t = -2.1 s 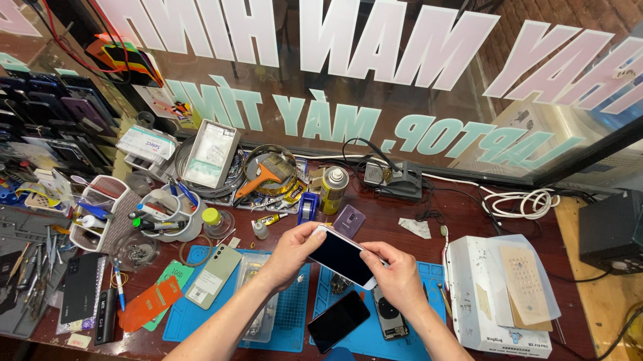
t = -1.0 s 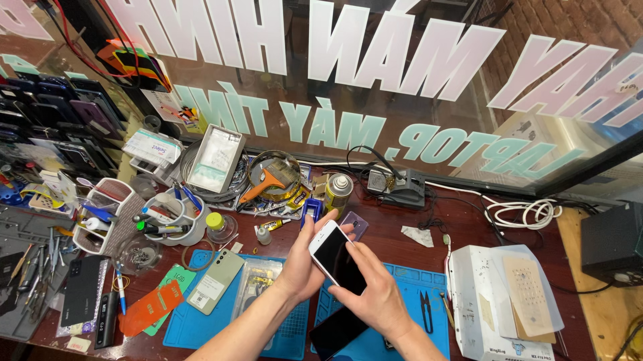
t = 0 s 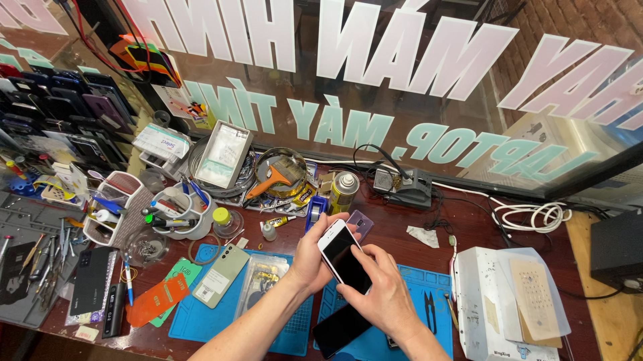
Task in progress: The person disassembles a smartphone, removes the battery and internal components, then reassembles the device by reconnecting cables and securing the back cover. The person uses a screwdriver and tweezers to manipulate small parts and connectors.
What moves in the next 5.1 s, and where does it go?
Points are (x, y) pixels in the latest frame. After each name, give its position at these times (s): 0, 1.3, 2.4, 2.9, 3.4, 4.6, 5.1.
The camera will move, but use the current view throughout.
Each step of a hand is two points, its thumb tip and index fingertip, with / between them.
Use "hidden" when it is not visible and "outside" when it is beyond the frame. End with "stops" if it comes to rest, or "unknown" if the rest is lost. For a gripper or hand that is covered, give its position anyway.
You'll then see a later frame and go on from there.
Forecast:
white smartphone: (348, 259) (350, 270) (348, 261) (329, 253) (297, 255) (244, 293) (260, 286)
left hand: (321, 215)/(346, 215) (344, 244)/(349, 221) (338, 235)/(339, 229) (325, 269)/(323, 263) (294, 293)/(288, 290) (236, 288)/(238, 279) (265, 294)/(243, 264)
right hand: (341, 291)/(354, 246) (343, 296)/(346, 252) (371, 255)/(362, 263) (339, 266)/(334, 263) (306, 278)/(305, 274) (314, 281)/(313, 275) (363, 267)/(362, 266)

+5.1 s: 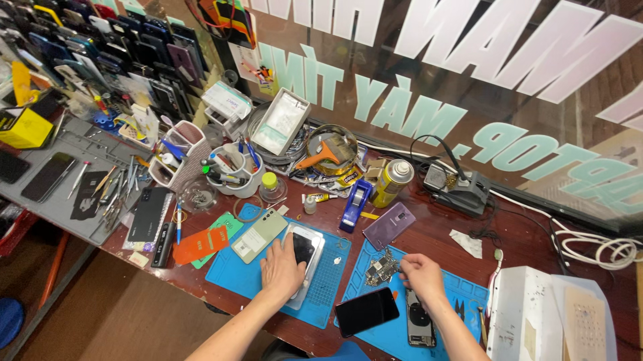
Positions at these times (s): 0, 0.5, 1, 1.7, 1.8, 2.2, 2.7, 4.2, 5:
phone logic board: (381, 269) (394, 269) (376, 268) (352, 247) (353, 247) (365, 244) (387, 254) (383, 277) (431, 246)
small grey phone component with flex cable: hidden hidden hidden (373, 263) (373, 263) (387, 268) hidden hidden hidden
left hand: (303, 264)/(287, 231) (391, 288)/(380, 261) (369, 268)/(370, 262) (354, 252)/(357, 246) (354, 253)/(357, 246) (355, 226)/(370, 235) (382, 244)/(392, 248) (382, 271)/(388, 267) (350, 261)/(355, 265)
right hand: (402, 262)/(401, 261) (432, 317)/(428, 314) (395, 281)/(401, 276) (365, 273)/(379, 261) (367, 273)/(379, 259) (392, 263)/(389, 251) (376, 268)/(392, 244) (372, 286)/(372, 276) (415, 254)/(421, 253)

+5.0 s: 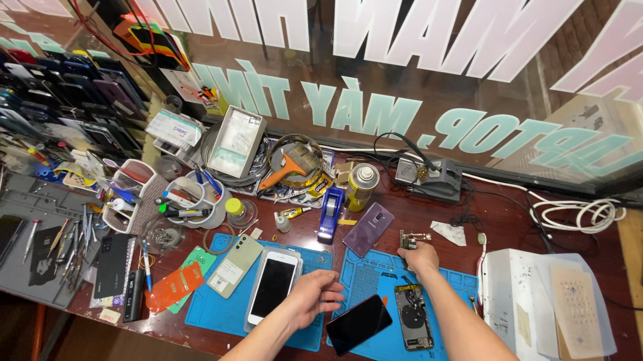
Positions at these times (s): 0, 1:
right hand: (400, 251)/(405, 248) (399, 245)/(418, 241)

